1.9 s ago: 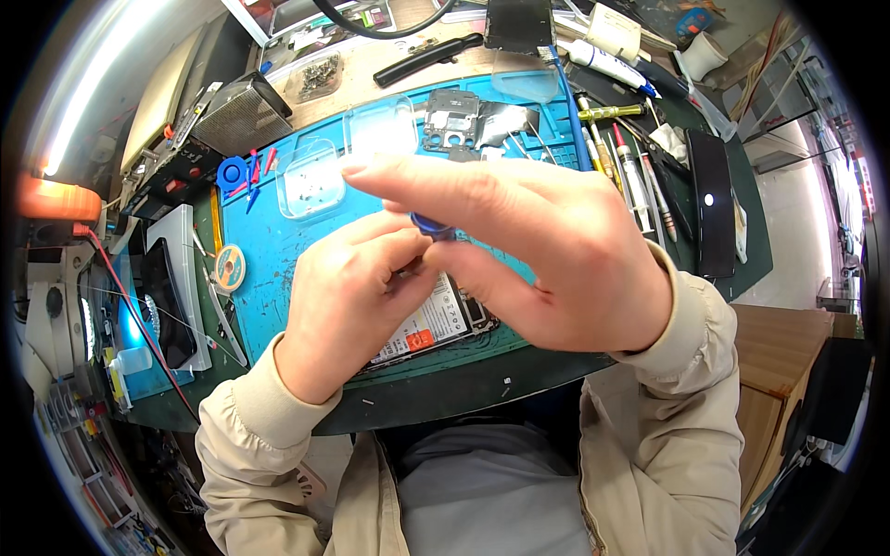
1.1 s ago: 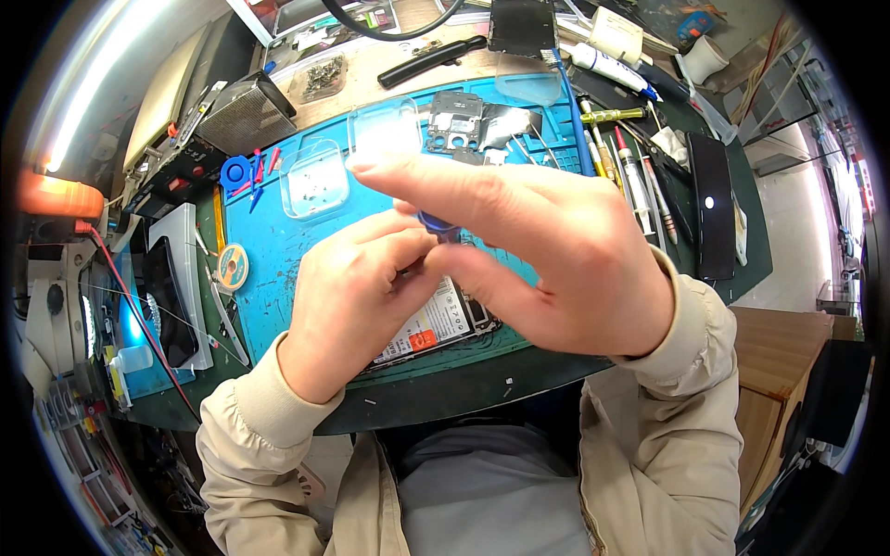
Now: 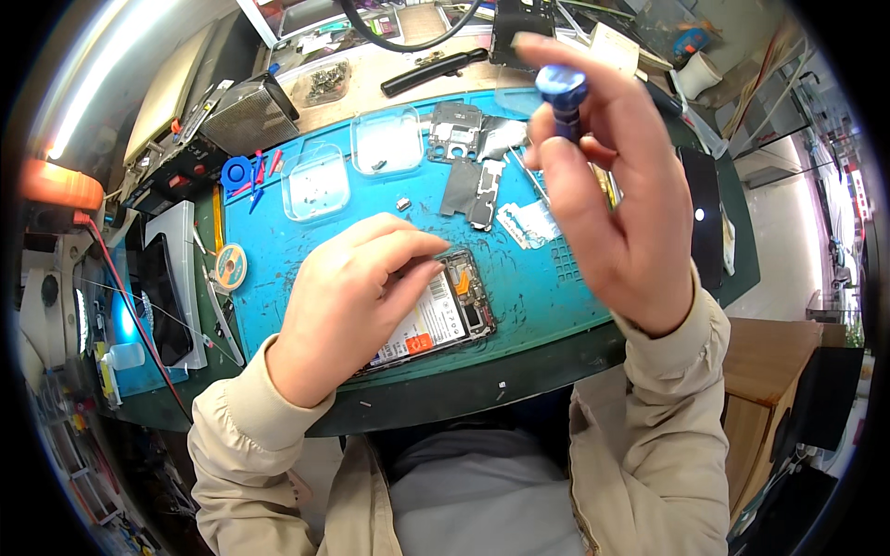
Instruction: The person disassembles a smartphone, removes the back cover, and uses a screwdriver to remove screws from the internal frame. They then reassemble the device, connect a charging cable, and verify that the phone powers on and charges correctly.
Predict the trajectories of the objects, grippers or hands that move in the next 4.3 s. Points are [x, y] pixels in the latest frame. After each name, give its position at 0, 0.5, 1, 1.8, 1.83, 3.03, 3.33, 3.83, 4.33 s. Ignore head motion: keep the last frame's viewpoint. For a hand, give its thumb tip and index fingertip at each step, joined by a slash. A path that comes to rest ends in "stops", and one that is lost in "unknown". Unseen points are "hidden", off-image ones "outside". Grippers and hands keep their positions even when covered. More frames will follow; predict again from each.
blue screwdriver: [565, 114] [523, 161] [574, 182] [507, 249] [505, 247] [494, 254] [499, 247] [469, 248] [602, 151]
black internal cover plate: [471, 192] [475, 189] [508, 214] [464, 298] [462, 296] [460, 296] [463, 302] [481, 297] [489, 287]
left hand: [434, 277]/[437, 257] [448, 389]/[477, 302] [452, 401]/[481, 316] [422, 338]/[414, 323] [422, 339]/[416, 323] [449, 403]/[481, 330] [450, 400]/[480, 325] [474, 383]/[470, 291] [479, 384]/[480, 304]
right hand: [542, 159]/[510, 88] [491, 212]/[516, 159] [535, 192]/[532, 169] [485, 271]/[481, 257] [483, 269]/[479, 256] [481, 286]/[476, 247] [485, 284]/[487, 240] [570, 102]/[547, 145] [593, 120]/[615, 121]

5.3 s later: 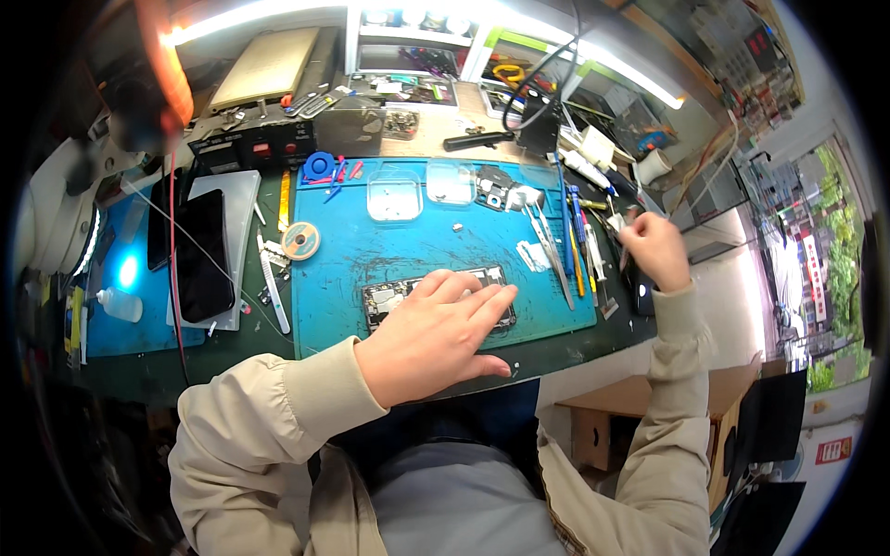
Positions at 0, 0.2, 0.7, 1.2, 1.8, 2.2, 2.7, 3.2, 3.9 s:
silver screwdriver with orange rings: [626, 243] [591, 196] [448, 190] [458, 199] [509, 200] [530, 211] [552, 255] [526, 277] [522, 275]
left hand: [500, 370]/[512, 291] [501, 366]/[511, 292] [367, 208]/[366, 195] [398, 227]/[396, 217] [435, 224]/[431, 216] [448, 227]/[447, 222] [470, 369]/[498, 303] [465, 375]/[493, 310] [465, 377]/[492, 311]
right hand: [625, 228]/[634, 231] [588, 196]/[596, 159] [454, 189]/[453, 165] [463, 200]/[463, 167] [528, 193]/[536, 166] [548, 209]/[558, 173] [552, 250]/[569, 199] [526, 274]/[527, 229] [524, 271]/[520, 222]

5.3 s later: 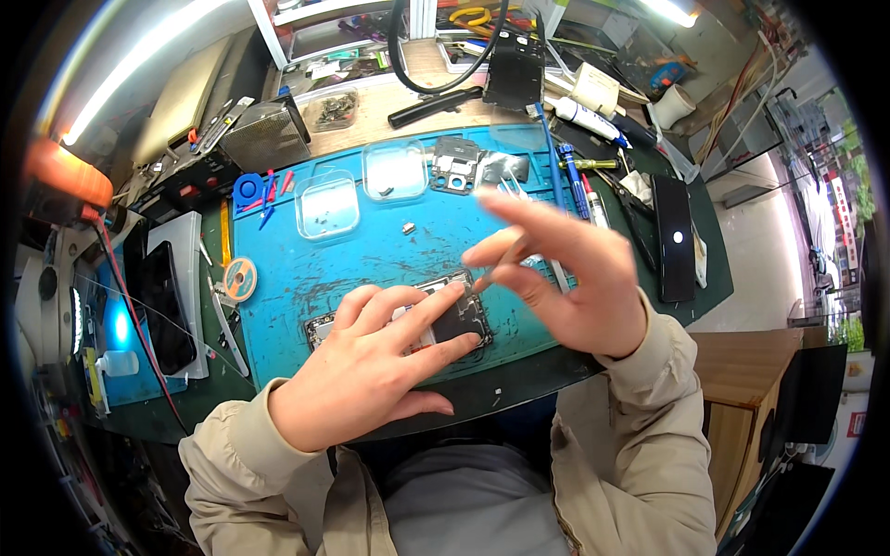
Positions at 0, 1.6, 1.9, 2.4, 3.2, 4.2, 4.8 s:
silver screwdriver with orange rings: [506, 260] [460, 243] [486, 263] [517, 335] [502, 336] stops
left hand: [438, 410]/[470, 343] [386, 281]/[383, 272] [407, 290]/[402, 281] [453, 354]/[474, 338] [421, 314]/[434, 295] [311, 219]/[324, 205] [311, 218]/[323, 203]
right hand: [499, 269]/[486, 187] [469, 243]/[469, 174] [492, 261]/[491, 196] [517, 334]/[496, 290] [520, 329]/[467, 288] [493, 335]/[463, 276] [508, 330]/[472, 259]

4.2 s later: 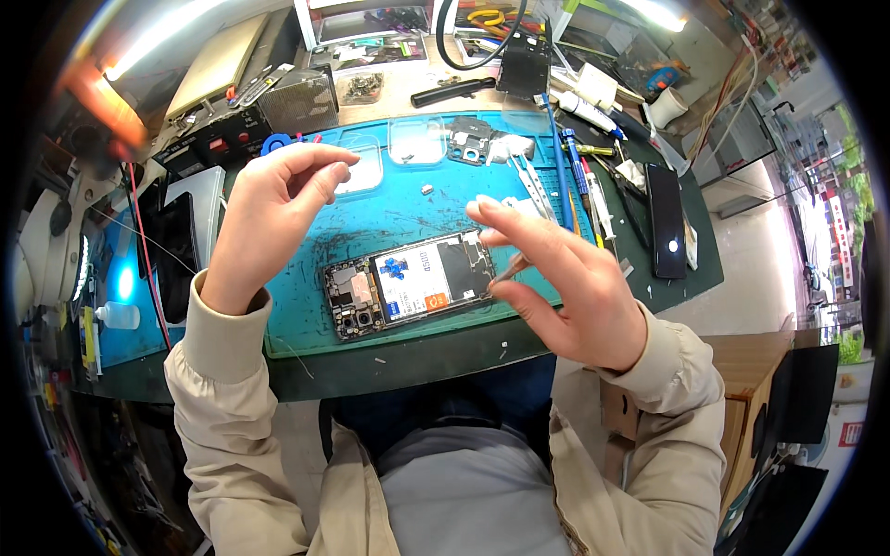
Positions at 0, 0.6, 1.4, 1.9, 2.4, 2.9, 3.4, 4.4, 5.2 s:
silver screwdriver with orange rings: [513, 268] [512, 271] [407, 128] [429, 140] [461, 153] [497, 198] [496, 206] [496, 198] [493, 190]
left hand: [340, 173]/[351, 164] [340, 172]/[349, 163] [320, 169]/[323, 152] [372, 184]/[366, 178] [393, 202]/[390, 196] [442, 249]/[462, 228] [443, 260]/[469, 235] [438, 251]/[458, 234] [438, 248]/[455, 235]
right hand: [502, 280]/[482, 212] [516, 276]/[490, 201] [413, 122]/[415, 85] [431, 134]/[435, 83] [459, 153]/[460, 92] [504, 194]/[489, 133] [501, 210]/[474, 159] [492, 196]/[483, 122] [496, 197]/[472, 121]

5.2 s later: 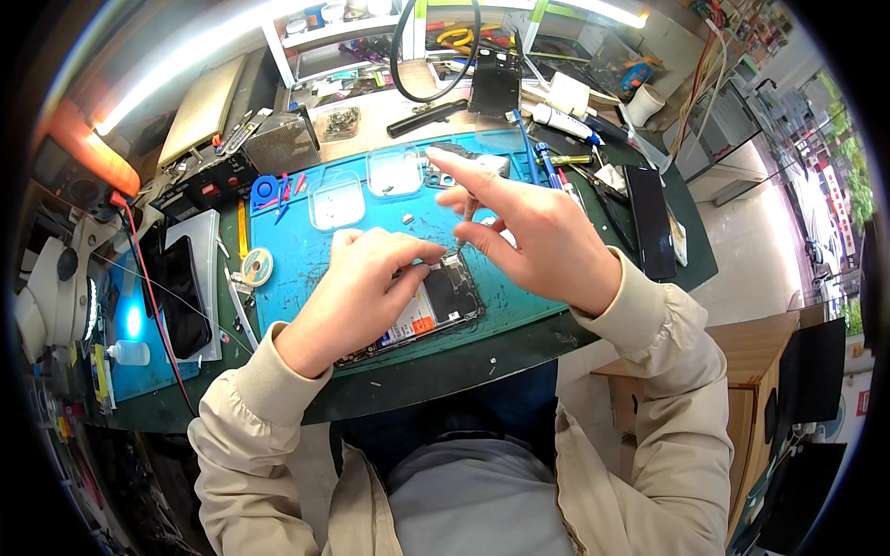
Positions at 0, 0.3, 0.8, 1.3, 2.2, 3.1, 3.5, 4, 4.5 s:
smartphone with open back: [407, 309] [405, 303] [402, 314] [335, 313] [340, 225] [381, 219] [374, 231] [369, 231] [347, 227]
silver screwdriver with orange rings: [469, 214] [491, 199] [518, 218] stops
white multi-head charging cable: hidden hidden [723, 101] [723, 101] [723, 101] [712, 171] [702, 171] [682, 231] [657, 282]
left hand: [421, 275]/[438, 260] [421, 339]/[422, 255] [442, 379]/[444, 292] [253, 357]/[353, 270] [271, 201]/[390, 199] [279, 201]/[414, 211] [279, 219]/[421, 224] [280, 215]/[421, 218] [281, 202]/[406, 196]
right hand: [470, 221]/[437, 153] [494, 225]/[484, 178] [458, 301]/[452, 275] [401, 404]/[364, 399] [681, 245]/[688, 227] [714, 272]/[706, 264] [703, 320]/[702, 314] [648, 430]/[648, 424] [642, 398]/[640, 386]

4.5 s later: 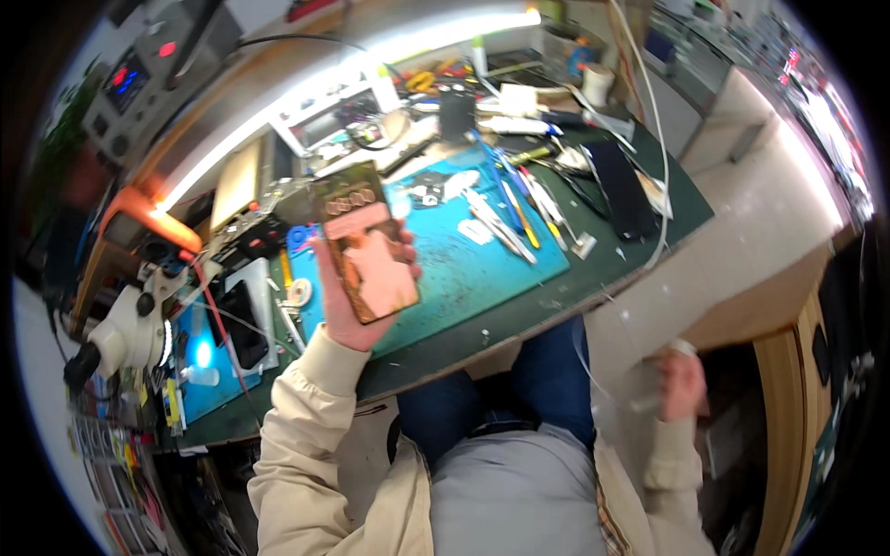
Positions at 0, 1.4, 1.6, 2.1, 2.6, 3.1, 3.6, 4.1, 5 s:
smartphone with open back: [366, 243] [342, 240] [345, 241] [372, 246] [390, 266] stops
white multi-head charging cable: [659, 243] [616, 265] [618, 264] [635, 247] [627, 227] [617, 215] [625, 205] [620, 201] [616, 197]
left hand: [312, 229]/[403, 213] [280, 251]/[362, 208] [284, 253]/[366, 212] [309, 244]/[402, 223] [335, 257]/[427, 250] stops
right hand: [684, 370]/[681, 359] [402, 318]/[394, 315] [403, 318]/[395, 315] [465, 275]/[466, 270] [483, 272]/[481, 268] stops

